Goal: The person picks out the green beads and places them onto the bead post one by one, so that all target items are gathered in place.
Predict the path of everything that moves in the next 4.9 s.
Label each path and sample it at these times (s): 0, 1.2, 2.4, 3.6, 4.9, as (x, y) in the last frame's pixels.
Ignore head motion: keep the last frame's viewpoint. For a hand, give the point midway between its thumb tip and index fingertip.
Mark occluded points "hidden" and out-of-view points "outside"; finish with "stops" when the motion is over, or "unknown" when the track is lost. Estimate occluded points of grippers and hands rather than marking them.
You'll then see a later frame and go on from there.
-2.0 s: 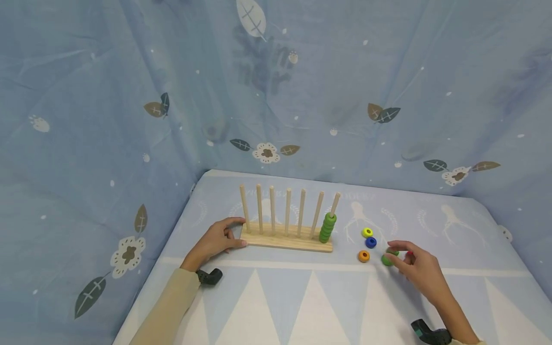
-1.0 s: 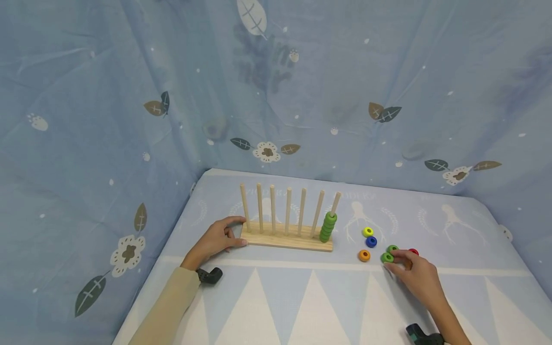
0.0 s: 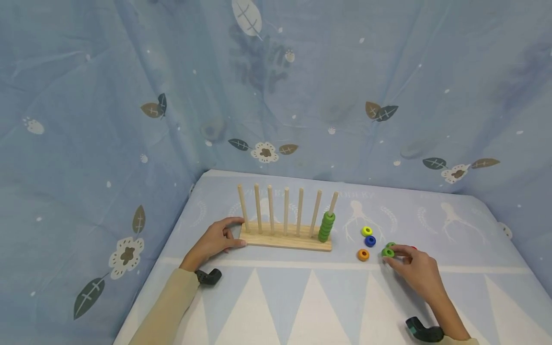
green wooden bead: (388, 253) (384, 228) (363, 205) (348, 190) (338, 189)
right hand: (386, 255) (381, 230) (361, 207) (345, 192) (334, 192)

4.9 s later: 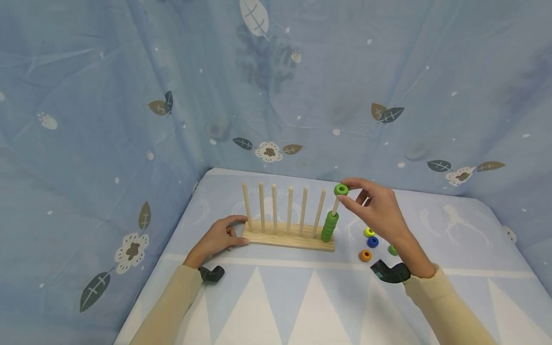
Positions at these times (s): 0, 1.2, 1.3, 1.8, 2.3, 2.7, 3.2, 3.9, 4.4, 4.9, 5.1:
green wooden bead: (342, 190) (334, 211) stops
green wooden bead: (393, 250) (393, 250) (393, 250) (393, 250) (393, 250) (393, 250) (393, 250) (394, 250) (397, 246) (398, 239) (399, 236)
right hand: (338, 193) (332, 213) (332, 213) (345, 213) (373, 225) (391, 238) (393, 249) (393, 251) (395, 247) (396, 242) (397, 238)

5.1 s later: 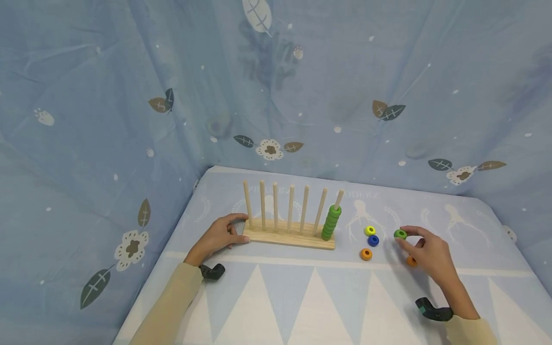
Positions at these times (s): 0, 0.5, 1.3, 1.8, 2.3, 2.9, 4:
green wooden bead: (400, 235) (399, 227) (385, 208) (374, 199) (363, 191) (351, 188) (341, 193)
right hand: (398, 237) (396, 227) (383, 209) (371, 201) (361, 193) (349, 190) (339, 195)

